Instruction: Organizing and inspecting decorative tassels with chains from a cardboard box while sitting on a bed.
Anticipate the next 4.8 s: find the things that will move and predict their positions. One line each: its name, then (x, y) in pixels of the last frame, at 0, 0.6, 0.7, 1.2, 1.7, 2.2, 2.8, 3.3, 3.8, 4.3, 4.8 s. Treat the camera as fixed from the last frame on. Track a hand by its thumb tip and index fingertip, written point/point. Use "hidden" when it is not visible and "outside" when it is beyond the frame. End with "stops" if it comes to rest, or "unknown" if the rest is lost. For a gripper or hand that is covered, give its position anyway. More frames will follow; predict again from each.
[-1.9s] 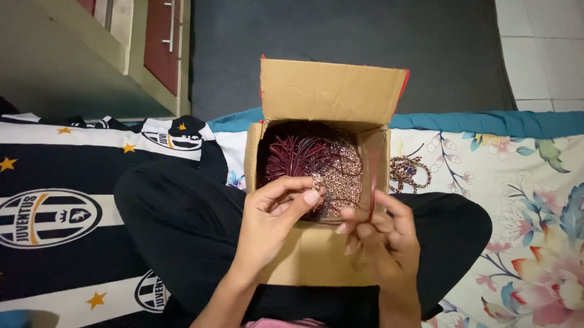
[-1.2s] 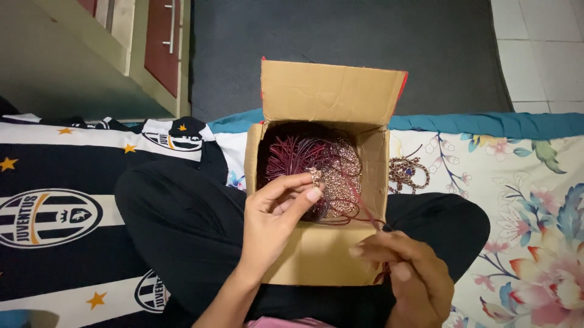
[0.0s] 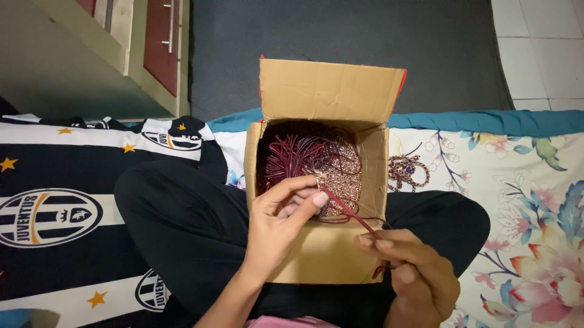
gold chain with maroon cord: (327, 192) (321, 192) (320, 192) (321, 195) (324, 195) (325, 195) (324, 188) (324, 187) (326, 193) (325, 195) (309, 192)
left hand: (323, 199)/(319, 182) (317, 196)/(314, 178) (315, 196)/(313, 177) (319, 200)/(315, 186) (320, 199)/(317, 187) (320, 199)/(317, 187) (323, 196)/(320, 181) (322, 194)/(319, 175) (323, 200)/(320, 182) (325, 204)/(323, 182) (315, 200)/(310, 174)
right hand: (402, 267)/(380, 244) (370, 258)/(359, 243) (359, 251)/(362, 240) (341, 226)/(362, 205) (348, 211)/(344, 203) (345, 205)/(335, 201) (339, 191)/(337, 191) (337, 209)/(336, 196) (355, 202)/(330, 189) (330, 190)/(337, 181) (327, 189)/(322, 191)

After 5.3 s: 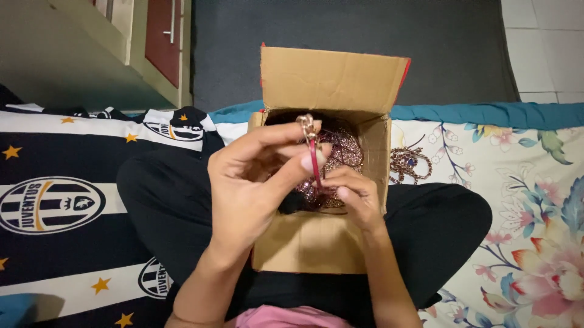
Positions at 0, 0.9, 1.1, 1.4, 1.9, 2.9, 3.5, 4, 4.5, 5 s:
gold chain with maroon cord: (312, 148) (343, 85) (371, 79) (325, 85) (372, 99) (377, 125) (367, 117) (359, 124) (345, 122) (313, 81)
left hand: (316, 159)/(308, 132) (330, 108)/(320, 69) (340, 83)/(328, 43) (354, 47)/(342, 11) (373, 101)/(366, 61) (367, 145)/(374, 115) (368, 132)/(366, 112) (355, 127)/(358, 108) (349, 103)/(344, 82) (299, 30)/(293, 19)
right hand: (338, 189)/(323, 183) (341, 191)/(334, 187) (350, 180)/(342, 174) (325, 186)/(317, 170) (404, 176)/(396, 137) (370, 150)/(369, 116) (364, 137)/(371, 119) (362, 151)/(371, 117) (355, 159)/(349, 152) (351, 174)/(323, 154)

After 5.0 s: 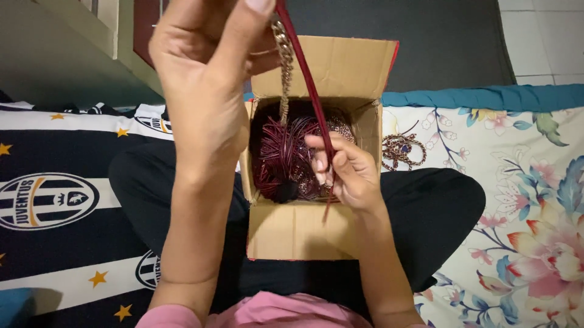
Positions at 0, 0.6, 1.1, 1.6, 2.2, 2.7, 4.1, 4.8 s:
gold chain with maroon cord: (292, 59) (280, 63) (273, 61) (275, 59) (270, 72) (289, 76) (281, 66) (257, 63)
left hand: outside outside outside outside (243, 16)/outside (278, 33)/(277, 6) outside outside
right hand: (338, 157)/(311, 139) (312, 168)/(315, 170) (322, 178)/(311, 180) (326, 175)/(314, 178) (344, 119)/(336, 115) (324, 135)/(319, 125) (305, 180)/(299, 177) (319, 183)/(311, 185)

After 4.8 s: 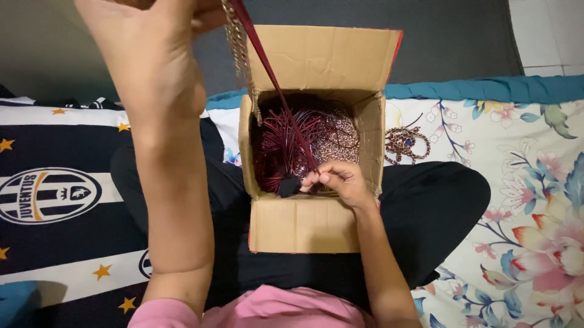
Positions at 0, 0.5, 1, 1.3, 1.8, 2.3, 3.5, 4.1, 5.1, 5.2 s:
gold chain with maroon cord: (254, 55) (255, 54) (255, 48) (263, 54) (272, 56) (275, 62) (307, 64) (301, 55) (277, 62) (274, 62)
right hand: (320, 177)/(312, 179) (318, 181)/(312, 185) (314, 178)/(308, 182) (312, 181)/(307, 175) (313, 167)/(306, 163) (311, 168)/(303, 163) (315, 80)/(308, 65) (319, 95)/(327, 77) (305, 154)/(294, 153) (306, 151)/(297, 152)

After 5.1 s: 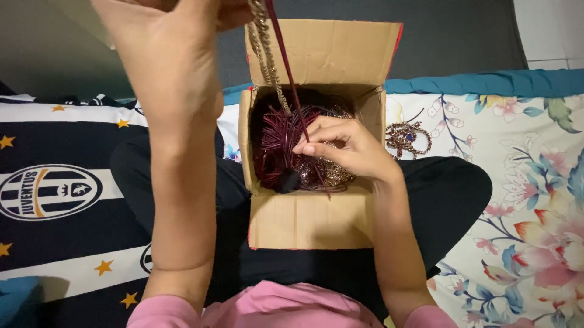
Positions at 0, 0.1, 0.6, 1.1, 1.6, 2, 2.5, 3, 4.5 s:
gold chain with maroon cord: (274, 56) (271, 57) (268, 55) (260, 54) (263, 54) (260, 51) (304, 102) (325, 166) (309, 142)
left hand: outside outside outside (203, 79)/(195, 82) outside outside (303, 87)/(304, 73) (328, 160)/(326, 149) (310, 138)/(307, 110)
right hand: (303, 150)/(293, 149) (305, 147)/(296, 148) (304, 152)/(296, 150) (303, 158)/(296, 155) (304, 159)/(298, 155) (306, 159)/(300, 157) (327, 168)/(321, 147) (324, 200)/(334, 181) (304, 212)/(300, 212)

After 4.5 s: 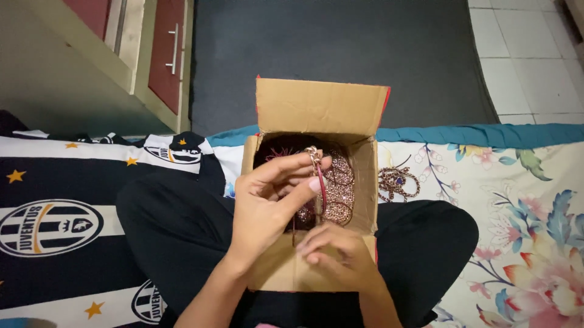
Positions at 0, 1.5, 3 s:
gold chain with maroon cord: (318, 187) (298, 159) (343, 219)
left hand: (320, 183)/(317, 159) (292, 138)/(284, 118) (340, 220)/(343, 202)
right hand: (310, 250)/(306, 251) (351, 267)/(341, 268) (345, 236)/(353, 234)

